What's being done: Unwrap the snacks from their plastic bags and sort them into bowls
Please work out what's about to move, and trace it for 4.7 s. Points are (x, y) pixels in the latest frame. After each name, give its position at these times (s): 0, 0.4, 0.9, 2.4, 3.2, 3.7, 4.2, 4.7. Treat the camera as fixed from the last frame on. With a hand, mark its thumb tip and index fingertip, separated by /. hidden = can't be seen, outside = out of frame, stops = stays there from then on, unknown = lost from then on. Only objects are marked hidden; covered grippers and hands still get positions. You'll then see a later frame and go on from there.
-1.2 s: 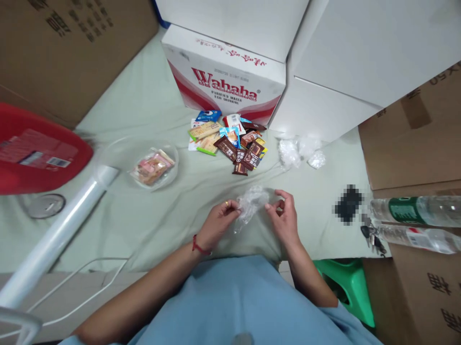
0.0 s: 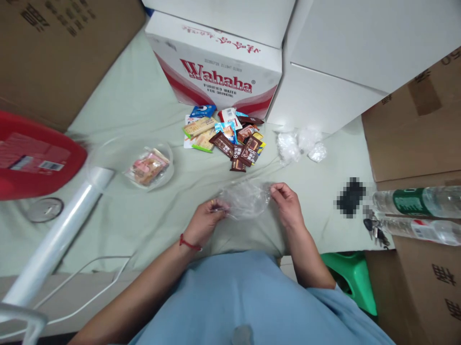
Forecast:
clear plastic wrap sheet: (246, 199) (249, 201) (230, 198) (240, 195) (240, 203) (251, 202) (235, 217) (235, 217)
left hand: (229, 212)/(227, 209) (225, 204)/(218, 199) (211, 208)/(204, 197) (203, 200)/(202, 192) (219, 224)/(224, 207) (213, 216)/(221, 203) (223, 209)/(224, 192) (224, 209)/(226, 192)
right hand: (271, 188)/(272, 190) (294, 191)/(297, 190) (238, 196)/(234, 198) (269, 221)/(270, 224) (273, 213)/(267, 211) (206, 246)/(199, 235) (244, 173)/(239, 172) (249, 150)/(259, 147)

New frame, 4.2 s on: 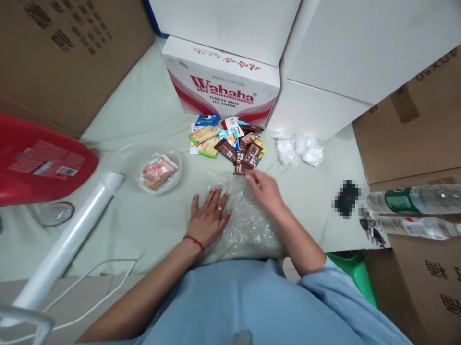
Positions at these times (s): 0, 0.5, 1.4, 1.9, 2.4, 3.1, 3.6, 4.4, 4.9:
clear plastic wrap sheet: (245, 218) (245, 218) (245, 218) (245, 218) (245, 218) (245, 218) (245, 218) (245, 218) (236, 213)
stack of brown cocoa snack packets: (250, 157) (253, 158) (244, 166) (235, 167) (287, 174) (238, 198) (234, 209) (235, 211) (239, 209)
left hand: (227, 211)/(228, 194) (228, 211)/(230, 194) (227, 211)/(229, 195) (227, 211)/(229, 195) (227, 210)/(229, 195) (226, 209)/(229, 191) (219, 207)/(224, 191) (219, 208)/(222, 191) (191, 235)/(210, 225)
right hand: (247, 176)/(242, 175) (250, 155)/(260, 152) (239, 159)/(249, 157) (230, 163)/(237, 153) (286, 178)/(289, 170) (251, 204)/(239, 194) (240, 218)/(238, 200) (241, 218)/(233, 202) (264, 253)/(258, 241)

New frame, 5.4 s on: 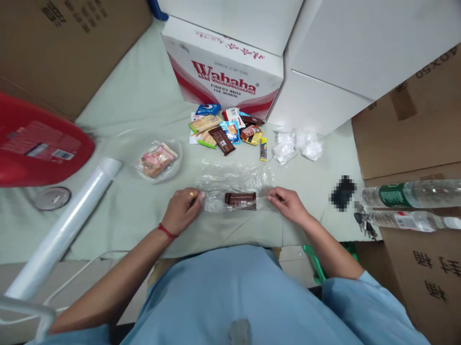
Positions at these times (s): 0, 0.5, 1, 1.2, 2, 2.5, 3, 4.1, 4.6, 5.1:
clear plastic wrap sheet: (236, 190) (231, 186) (232, 187) (234, 192) (253, 195) (247, 197) (232, 189) (225, 206) (109, 147) (148, 162)
stack of brown cocoa snack packets: (241, 200) (241, 200) (240, 196) (235, 196) (242, 197) (242, 195) (229, 191) (225, 206) (111, 147) (148, 161)
left hand: (204, 196)/(201, 206) (191, 198)/(191, 189) (228, 203)/(237, 195) (221, 204)/(229, 203) (241, 203)/(245, 199) (237, 209)/(248, 198) (227, 217)/(238, 210) (236, 210)/(236, 197) (109, 133)/(95, 130) (149, 153)/(133, 152)
right hand: (268, 198)/(267, 201) (255, 170)/(252, 164) (242, 180)/(233, 177) (242, 204)/(226, 198) (243, 212)/(235, 212) (266, 194)/(267, 191) (224, 191)/(226, 193) (232, 201)/(232, 196) (262, 186)/(260, 190) (261, 190)/(260, 194)

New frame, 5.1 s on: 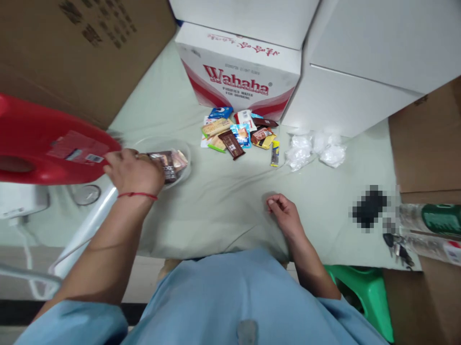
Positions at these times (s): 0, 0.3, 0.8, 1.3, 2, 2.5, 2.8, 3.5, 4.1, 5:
clear plastic wrap sheet: (297, 156) (297, 156) (293, 160) (255, 199) (251, 198) (260, 205) (262, 198) (252, 197) (245, 188) (237, 201)
left hand: (162, 158)/(149, 156) (158, 160)/(154, 156) (221, 203)/(225, 199) (245, 189)/(242, 192) (246, 202)/(242, 196) (252, 207)/(242, 202) (257, 203)/(254, 205) (237, 192)/(242, 192) (217, 175)/(222, 182) (214, 179)/(218, 187)
right hand: (268, 200)/(268, 204) (279, 199)/(277, 203) (296, 166)/(297, 165) (276, 199)/(275, 200) (261, 205)/(260, 206) (278, 194)/(276, 197) (273, 197)/(275, 187) (273, 201)/(271, 198) (274, 201)/(272, 198) (254, 201)/(258, 188)

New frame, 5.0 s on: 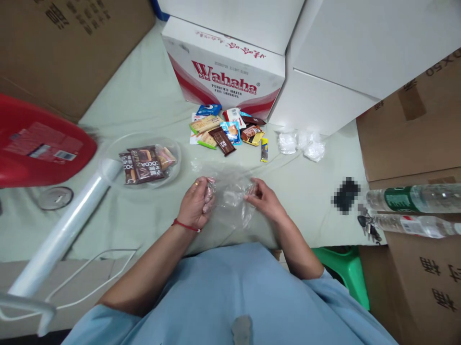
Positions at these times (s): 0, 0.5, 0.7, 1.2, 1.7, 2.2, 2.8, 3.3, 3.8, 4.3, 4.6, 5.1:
clear plastic wrap sheet: (230, 195) (234, 194) (238, 189) (242, 189) (239, 191) (245, 200) (240, 204) stops
brown wafer bar packets: (222, 141) (222, 141) (222, 141) (222, 141) (222, 141) (222, 141) (222, 140) (262, 116) (253, 123) (262, 143) (260, 188) (266, 186)
right hand: (247, 193)/(251, 182) (267, 179)/(266, 178) (265, 177)/(265, 177) (273, 190)/(278, 179) (241, 211)/(234, 204) (211, 244)/(208, 224) (223, 150)/(232, 142) (266, 128)/(265, 114) (258, 134)/(257, 124) (262, 157)/(262, 144) (264, 200)/(264, 186) (270, 197)/(268, 182)

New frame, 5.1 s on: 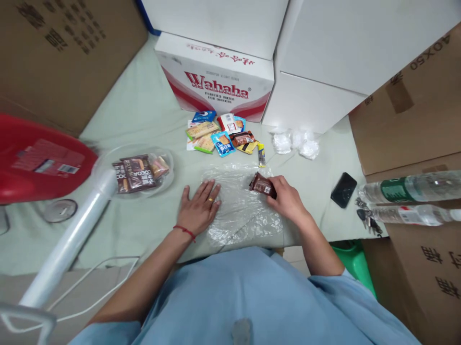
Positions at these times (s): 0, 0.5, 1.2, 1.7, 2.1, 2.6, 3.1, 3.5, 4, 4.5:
clear plastic wrap sheet: (241, 206) (241, 206) (241, 206) (241, 206) (238, 202) (235, 188) (225, 188) (222, 193) (227, 199) (249, 194)
brown wafer bar packets: (263, 186) (237, 196) (237, 200) (240, 200) stops
left hand: (218, 202)/(222, 185) (218, 201)/(222, 185) (218, 202)/(221, 185) (215, 201)/(220, 185) (200, 234)/(213, 222) (201, 192)/(201, 196) (228, 212)/(240, 202) (230, 208)/(239, 200) (199, 188)/(197, 184) (235, 202)/(242, 194)
right hand: (267, 197)/(265, 182) (244, 203)/(240, 191) (242, 208)/(242, 196) (246, 212)/(242, 194) (270, 230)/(266, 230) (267, 182)/(265, 181) (242, 176)/(235, 161) (243, 196)/(233, 197) (242, 207)/(234, 209) (242, 210)/(236, 211)

